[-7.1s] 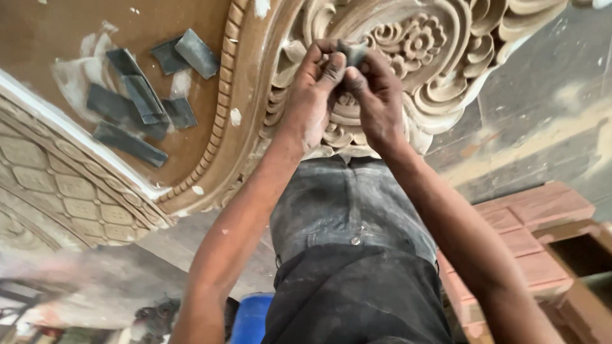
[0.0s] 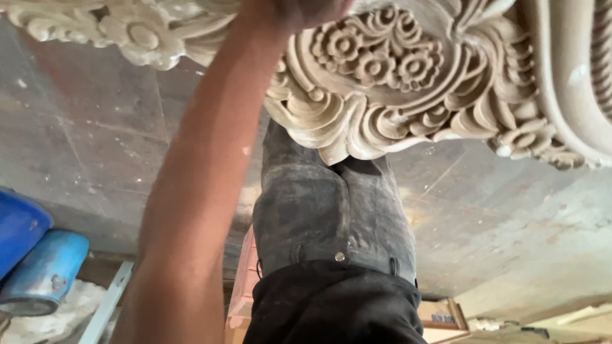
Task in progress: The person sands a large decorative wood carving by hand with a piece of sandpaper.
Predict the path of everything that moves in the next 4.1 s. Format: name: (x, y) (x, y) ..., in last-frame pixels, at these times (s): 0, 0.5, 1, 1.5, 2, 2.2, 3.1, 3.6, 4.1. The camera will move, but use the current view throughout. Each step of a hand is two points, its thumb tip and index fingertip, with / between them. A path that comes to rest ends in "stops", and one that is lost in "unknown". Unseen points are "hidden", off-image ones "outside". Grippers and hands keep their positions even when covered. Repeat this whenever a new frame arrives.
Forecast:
right hand: outside/(451, 3) outside outside (376, 17)/outside (410, 36)/(396, 60) unknown

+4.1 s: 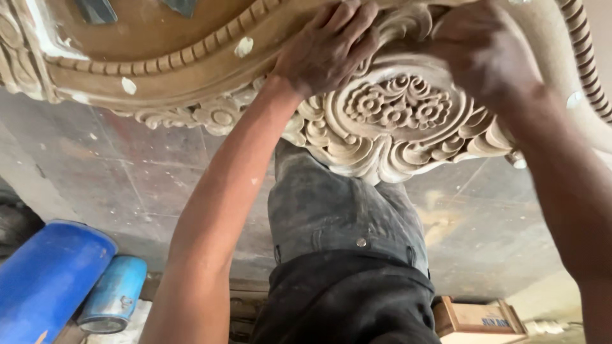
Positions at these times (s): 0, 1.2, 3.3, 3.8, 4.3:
small folded gray sandpaper piece: hidden (378, 52) hidden hidden (413, 31)
left hand: (364, 52)/(372, 27) (335, 63)/(350, 26) (363, 55)/(365, 26) (367, 55)/(370, 26) (363, 59)/(368, 29)
right hand: (421, 44)/(421, 50) (385, 58)/(384, 65) unknown

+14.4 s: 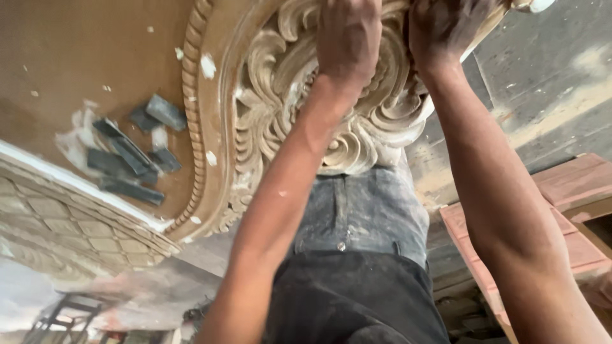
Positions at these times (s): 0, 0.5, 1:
small folded gray sandpaper piece: hidden (370, 44) outside
left hand: (358, 1)/outside (351, 46)/(359, 45) (315, 1)/outside

